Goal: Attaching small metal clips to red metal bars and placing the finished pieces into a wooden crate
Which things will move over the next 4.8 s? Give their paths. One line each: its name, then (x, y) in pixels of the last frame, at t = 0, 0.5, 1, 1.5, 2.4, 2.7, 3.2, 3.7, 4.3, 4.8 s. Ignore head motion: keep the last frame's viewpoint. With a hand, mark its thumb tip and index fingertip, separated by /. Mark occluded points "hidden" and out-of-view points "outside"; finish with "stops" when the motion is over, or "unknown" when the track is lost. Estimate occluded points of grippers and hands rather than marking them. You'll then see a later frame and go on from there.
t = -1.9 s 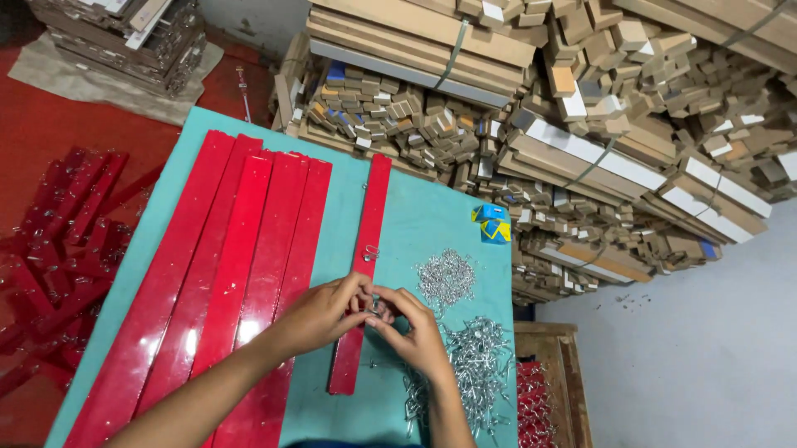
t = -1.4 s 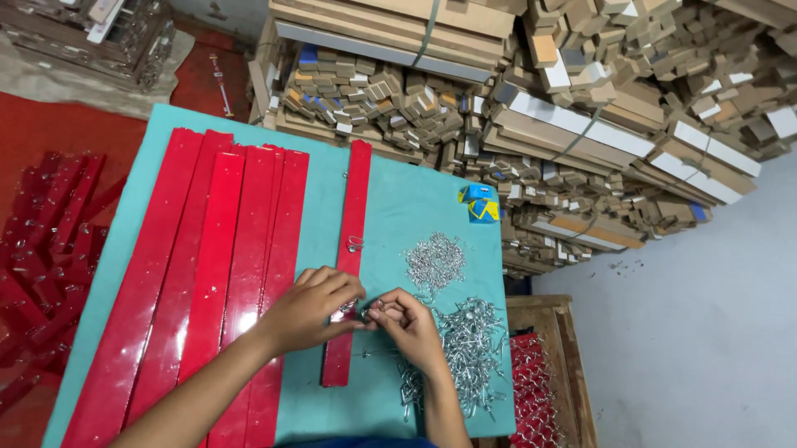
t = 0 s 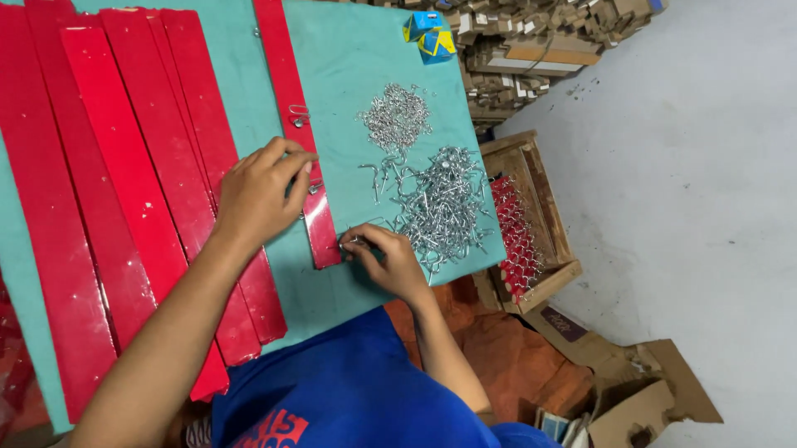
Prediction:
red bar with hooks: (299, 131) (298, 130) (296, 136) (301, 138) (304, 156) (303, 157) (303, 154) (303, 157) (300, 150) (300, 150)
metal hook: (349, 245) (331, 246) (331, 253) (330, 265) stops
metal hook: hidden hidden hidden (372, 171) (306, 78) (308, 76) (302, 73) (284, 75) (285, 67) (285, 67)
left hand: (311, 168)/(312, 163) (304, 171)/(306, 162) (316, 176)/(316, 166) (317, 222)/(320, 171) (323, 232)/(326, 196) (326, 229)/(328, 196) (326, 231)/(328, 202) (322, 234)/(327, 203) (322, 235)/(316, 187) (338, 215)/(322, 153)
right hand: (346, 246)/(342, 240) (333, 251)/(330, 252) (325, 274)/(326, 247) (376, 181)/(372, 169) (307, 80)/(303, 71) (311, 80)/(305, 74) (300, 78)/(298, 71) (293, 90)/(288, 85) (377, 152)/(378, 142) (394, 146)/(400, 150)

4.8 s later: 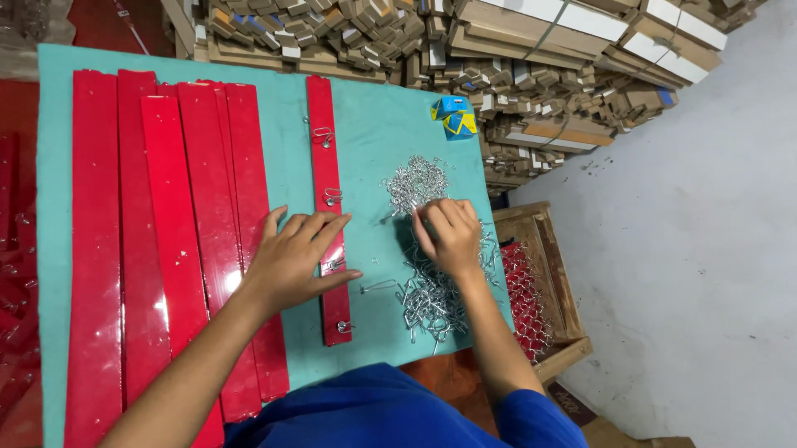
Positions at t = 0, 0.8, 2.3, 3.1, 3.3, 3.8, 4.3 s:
metal hook: hidden (354, 198) (332, 82) (329, 80) (319, 79) (314, 84) (320, 95)
left hand: (355, 275)/(347, 216) (338, 226)/(342, 203) (346, 263)/(345, 250) (346, 263)/(344, 250) stops
right hand: (414, 214)/(420, 219) (356, 195)/(353, 186) (339, 76)/(337, 85) (330, 80)/(337, 83) (319, 87)/(328, 87) (320, 90)/(329, 89) (320, 70)/(324, 82)

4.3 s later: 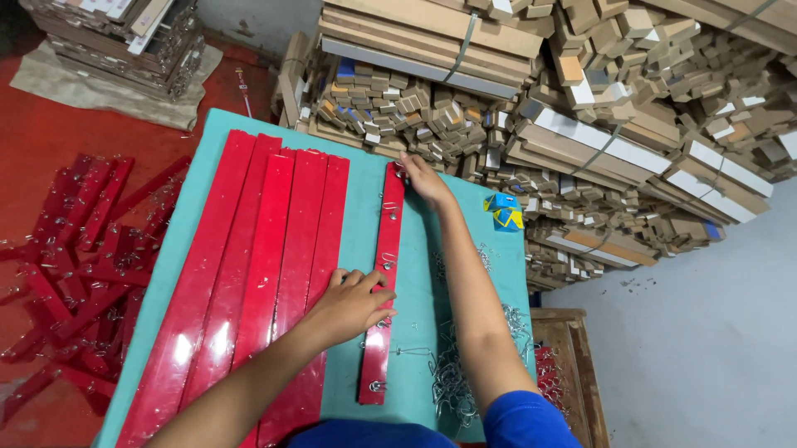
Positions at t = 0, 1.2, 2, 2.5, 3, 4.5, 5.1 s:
red bar with hooks: (384, 274) (393, 267) (402, 265) (399, 262) (403, 258) (473, 247) (493, 272)
metal hook: (401, 172) (418, 157) (451, 158) stops
left hand: (389, 313)/(387, 299) (389, 329)/(378, 273) (404, 331)/(389, 266) (397, 319)/(382, 261) (399, 320)/(388, 258) (398, 355)/(400, 296) (398, 356)/(410, 296)
right hand: (398, 152)/(397, 162) (427, 145)/(426, 144) (436, 200)/(420, 215) (401, 241)/(406, 223) (408, 254)/(409, 231) (446, 261)/(471, 245) (462, 282)/(495, 268)

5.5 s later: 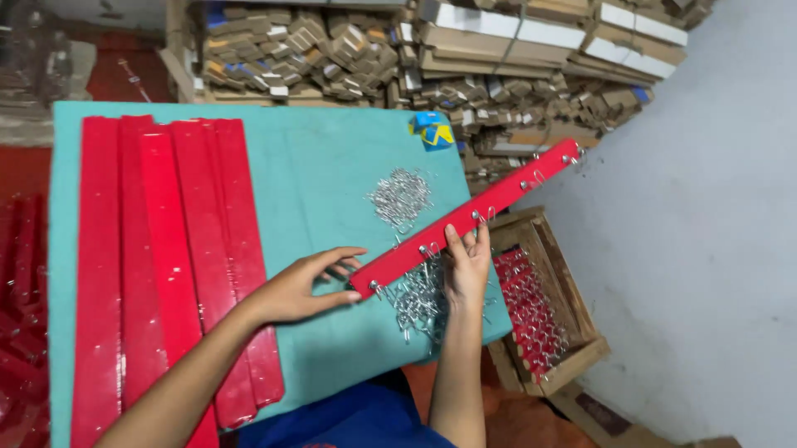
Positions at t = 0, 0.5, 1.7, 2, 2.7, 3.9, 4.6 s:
red bar with hooks: (471, 217) (545, 232) (504, 250) (506, 251) (510, 252) (516, 247) hidden
left hand: (356, 300)/(364, 252) (352, 285)/(362, 257) (495, 253)/(485, 250) (485, 254)/(477, 252) (484, 259)/(479, 257) (504, 252)/(486, 246) (543, 279)/(550, 250)
right hand: (450, 228)/(475, 212) (543, 238)/(557, 236) (509, 250)/(504, 254) (511, 266)/(510, 260) (515, 275)/(510, 266) (507, 266)/(508, 257) (508, 273)/(474, 229)

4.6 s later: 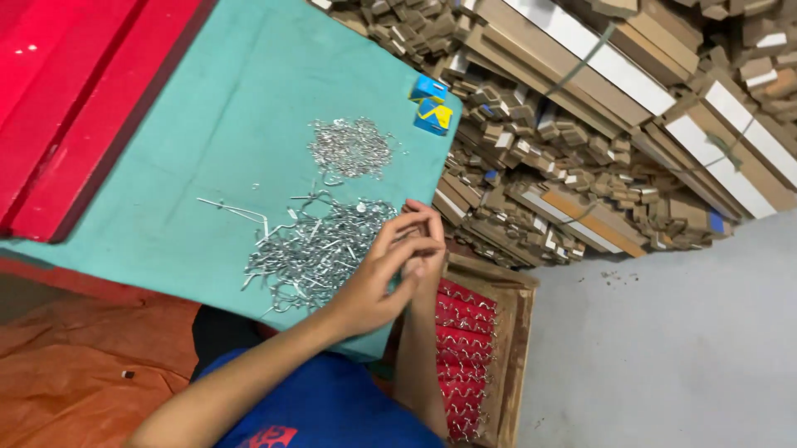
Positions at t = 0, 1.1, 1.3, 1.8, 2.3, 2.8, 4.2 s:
plain red bar: (81, 93) (81, 93) (85, 72) (63, 58) (170, 117) (228, 152) (232, 158)
left hand: (420, 275)/(444, 245) (29, 143)/(28, 90) (8, 136)/(11, 75) outside (70, 138)/(98, 91) (187, 198)/(181, 138) (179, 205)/(195, 154)
right hand: (401, 257)/(410, 207) (82, 156)/(74, 146) (67, 150)/(60, 136) (71, 140)/(77, 123) (273, 151)/(264, 162) (335, 165)/(342, 150) (296, 80)/(307, 77)

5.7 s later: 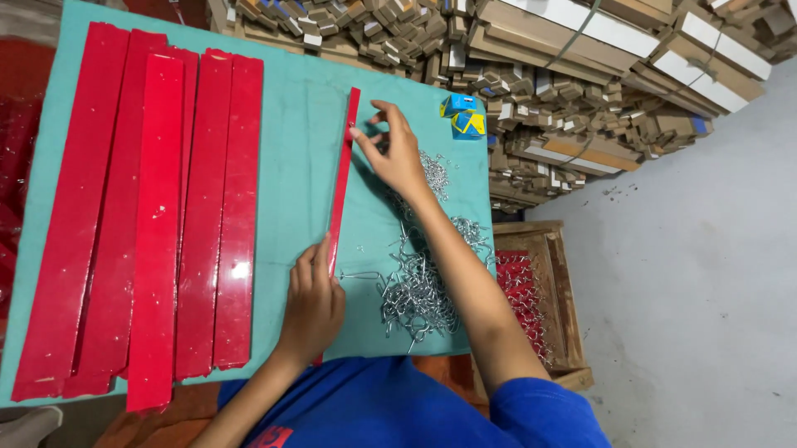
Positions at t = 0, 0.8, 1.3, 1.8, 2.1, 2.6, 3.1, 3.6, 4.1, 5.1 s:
plain red bar: (335, 224) (329, 216) (335, 199) (342, 194) (349, 192) (348, 184) (342, 182) (355, 192) (362, 191) (351, 181)
bent wire twisting tool: (357, 275) (365, 241) (409, 100) (408, 100) (407, 104) (400, 106) (382, 113) (405, 122) (438, 79) (407, 125)
small screw eye: (351, 129) (385, 82) (385, 82) (385, 82) (421, 77) (428, 70) (424, 65) (454, 72) (493, 81) (454, 73)
left hand: (332, 284)/(328, 237) (330, 261)/(323, 224) (343, 249)/(323, 199) (346, 253)/(330, 202) (355, 254)/(340, 204) (361, 255)/(340, 209) (363, 254)/(336, 216) (361, 263)/(345, 222) (364, 265)/(349, 223) (357, 261)/(339, 223)
right hand: (353, 132)/(373, 105) (376, 251)/(374, 243) (418, 109)/(410, 105) (419, 108)/(410, 103) (414, 112)/(405, 106) (402, 119)/(406, 114) (364, 163)/(380, 112) (392, 142)/(398, 123) (442, 59)/(457, 42) (404, 154)/(405, 146)

